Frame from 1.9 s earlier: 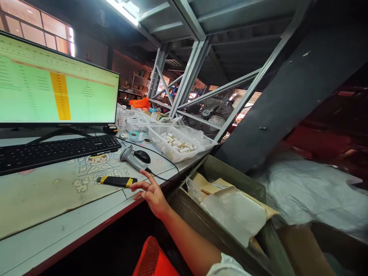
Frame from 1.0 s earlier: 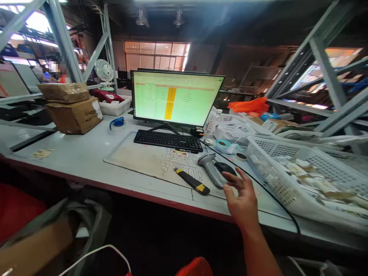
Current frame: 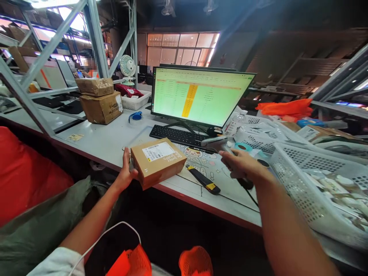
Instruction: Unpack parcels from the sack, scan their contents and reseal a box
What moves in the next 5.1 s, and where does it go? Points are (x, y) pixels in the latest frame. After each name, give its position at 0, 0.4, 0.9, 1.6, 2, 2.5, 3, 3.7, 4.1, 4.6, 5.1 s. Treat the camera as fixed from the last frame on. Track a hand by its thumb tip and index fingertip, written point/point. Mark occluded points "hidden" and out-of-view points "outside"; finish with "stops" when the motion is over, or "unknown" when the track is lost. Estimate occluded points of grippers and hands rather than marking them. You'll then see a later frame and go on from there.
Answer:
brown printed cardboard box: (158, 162) (157, 162) (145, 155) (145, 154) (141, 156) (156, 164) (158, 163) (158, 154) (158, 154) (159, 153) (152, 146)
grey barcode scanner: (219, 146) (184, 136) (219, 165) (224, 162) stops
black and yellow utility knife: (204, 179) (204, 179) (204, 179) (204, 179) (204, 179) (197, 172) (193, 165) (201, 153) (205, 159) (211, 168) (190, 157)
left hand: (138, 169)/(126, 147) (140, 152)/(136, 147) (134, 140)/(139, 147) (139, 137)/(137, 142) (127, 142)/(123, 139) (141, 164)/(130, 148) unknown
right hand: (217, 153)/(222, 159) (187, 147)/(192, 150) (216, 169)/(225, 166) (205, 148)/(202, 146) (194, 149)/(191, 142) (193, 171)/(194, 164) (190, 154)/(185, 146) (191, 140)/(187, 145) (192, 147)/(185, 143) (199, 156)/(192, 151) (180, 152)/(176, 135)

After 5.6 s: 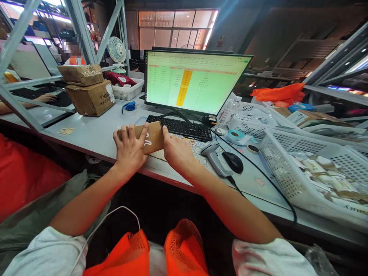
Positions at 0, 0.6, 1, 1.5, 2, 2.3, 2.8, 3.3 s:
brown printed cardboard box: (147, 138) (153, 140) (152, 143) (147, 145) (148, 143) (149, 144) (148, 141) (146, 144)
black and yellow utility knife: (164, 132) (190, 136) (169, 136) (183, 149) (193, 158) stops
left hand: (149, 149)/(147, 125) (143, 159)/(130, 121) (144, 161)/(134, 125) (132, 152)/(126, 132) (148, 144)/(142, 134) (147, 142)/(142, 135) (147, 139)/(147, 130) (141, 154)/(142, 151)
right hand: (170, 145)/(165, 127) (185, 137)/(169, 126) (171, 137)/(151, 130) (201, 150)/(189, 146) (177, 137)/(173, 131) (152, 129)/(154, 126) (156, 114)/(160, 122) (156, 119)/(163, 128)

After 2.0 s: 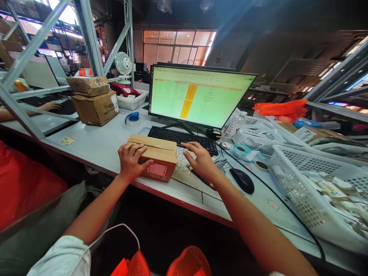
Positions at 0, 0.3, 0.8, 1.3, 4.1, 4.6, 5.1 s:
grey barcode scanner: (221, 166) (221, 166) (221, 166) (221, 166) (237, 179) (220, 169) (212, 154)
pink and white product box: hidden hidden hidden (153, 151) hidden (157, 157) (165, 178)
left hand: (152, 160)/(147, 148) (151, 157)/(147, 149) (152, 154)/(152, 144) (146, 171)/(147, 167) unknown
right hand: (183, 153)/(179, 145) (157, 143)/(159, 139) (161, 127)/(164, 134) (160, 132)/(167, 141) (244, 190)/(246, 179) (215, 175)/(224, 172) (209, 161)/(221, 167)

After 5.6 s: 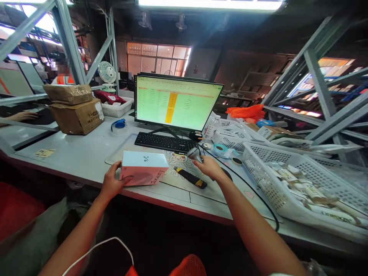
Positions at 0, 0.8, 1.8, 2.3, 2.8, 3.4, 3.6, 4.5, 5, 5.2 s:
grey barcode scanner: (197, 156) (208, 172) stops
pink and white product box: (144, 169) (142, 163) (141, 164) (141, 165) (142, 163) (140, 165) (138, 163) hidden hidden hidden
right hand: (193, 160)/(197, 162) (182, 152)/(180, 146) (222, 171)/(223, 163) (221, 172)/(222, 168) (221, 172)/(222, 168) (220, 171)/(222, 166) (229, 166)/(231, 161) (137, 186)/(142, 165) (137, 188)/(141, 171) (139, 185)/(143, 171)

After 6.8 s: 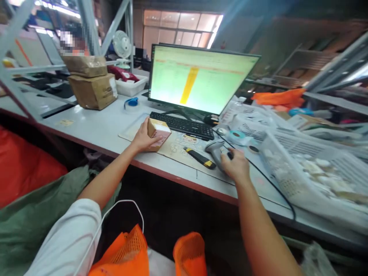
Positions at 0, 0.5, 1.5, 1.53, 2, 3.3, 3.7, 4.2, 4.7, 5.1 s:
grey barcode scanner: (218, 155) (216, 149) (221, 138) (222, 139) (226, 146) stops
black and yellow utility knife: (200, 158) (200, 158) (200, 158) (200, 158) (200, 158) (197, 146) (192, 142) (195, 145) (193, 149) (204, 157)
small taped cardboard box: (158, 133) (166, 135) (164, 136) (164, 135) (164, 135) (165, 142) (165, 142) (165, 143) (164, 144) (155, 130)
left hand: (160, 139)/(148, 116) (162, 150)/(155, 124) (159, 146)/(148, 126) (159, 146)/(148, 126) (159, 146)/(149, 125) (158, 150)/(155, 131) (159, 151)/(157, 134) (158, 154)/(156, 134) (158, 153)/(156, 134) (153, 142)/(149, 120)
right hand: (222, 153)/(227, 148) (214, 154)/(220, 151) (211, 151)/(216, 150) (213, 151)/(219, 151) (208, 133)/(208, 128) (190, 137)/(189, 144) (187, 137)/(187, 145) (189, 141)/(188, 148) (186, 144)/(186, 152) (193, 147)/(194, 151)

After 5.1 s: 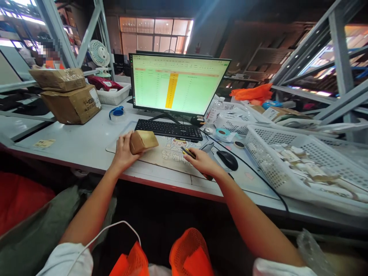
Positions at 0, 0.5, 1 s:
black and yellow utility knife: (195, 162) (162, 143) (160, 143)
left hand: (143, 153)/(135, 131) (144, 155)/(147, 133) (144, 157)/(145, 135)
right hand: (183, 154)/(185, 156) (161, 147)/(159, 134) (160, 147)/(158, 134)

